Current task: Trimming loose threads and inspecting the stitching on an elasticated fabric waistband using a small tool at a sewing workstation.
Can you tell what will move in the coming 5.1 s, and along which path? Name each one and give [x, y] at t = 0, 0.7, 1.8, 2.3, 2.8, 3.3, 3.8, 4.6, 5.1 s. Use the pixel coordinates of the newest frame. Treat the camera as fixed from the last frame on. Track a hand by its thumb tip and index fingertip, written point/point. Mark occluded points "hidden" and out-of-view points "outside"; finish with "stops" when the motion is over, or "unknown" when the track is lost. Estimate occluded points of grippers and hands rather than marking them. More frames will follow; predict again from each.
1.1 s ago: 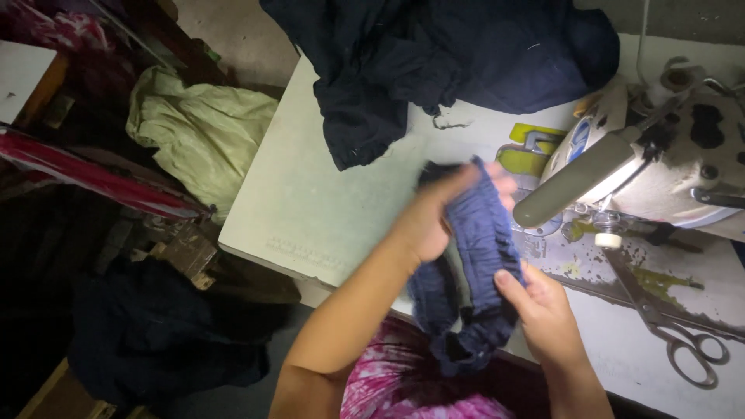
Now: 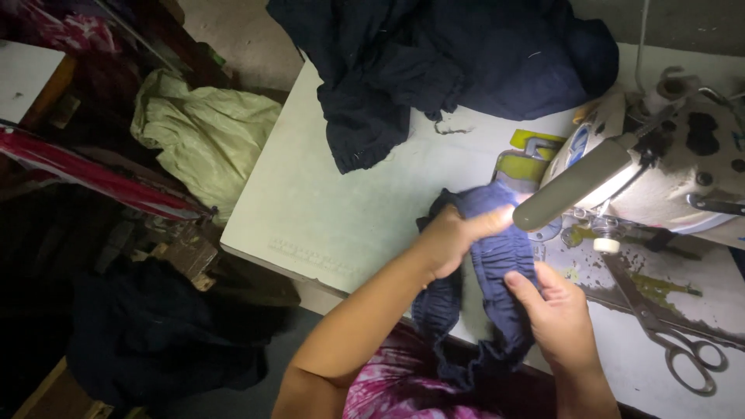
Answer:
navy elasticated waistband: [489, 274] [482, 250] [473, 246] [492, 263] [498, 259] [505, 268] [496, 275] [438, 263] [421, 256]
left hand: [511, 211]/[518, 205] [451, 149]/[479, 137] [440, 152]/[451, 137] [470, 220]/[496, 226] [514, 269]/[503, 207] [513, 277]/[507, 211] [504, 245]/[521, 257] [292, 140]/[315, 122] [266, 128]/[284, 113]
right hand: [510, 275]/[501, 267] [527, 318]/[513, 305] [519, 310]/[507, 307] [526, 287]/[515, 286] [529, 260]/[532, 267] [655, 327]/[653, 316] [502, 290]/[499, 270] [566, 381]/[560, 370] [565, 405]/[569, 395]

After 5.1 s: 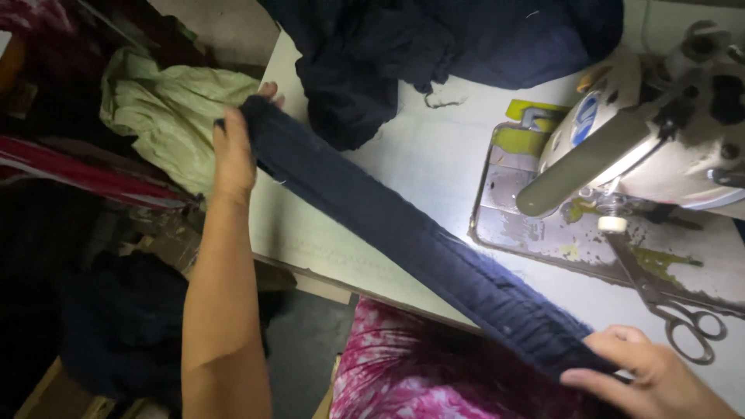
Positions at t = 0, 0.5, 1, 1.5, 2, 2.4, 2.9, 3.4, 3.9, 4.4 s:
navy elasticated waistband: [417, 241] [379, 249] [487, 276] [468, 269] [451, 223] [449, 220] [474, 220] [487, 216] [494, 216] [498, 233]
left hand: [237, 109]/[258, 90] [177, 61]/[244, 67] [409, 222]/[470, 251] [446, 247]/[436, 207] [410, 149]/[405, 141] [376, 93]/[405, 86] [324, 46]/[327, 32] [426, 99]/[420, 87] [437, 115]/[440, 105] [440, 155]/[449, 145]

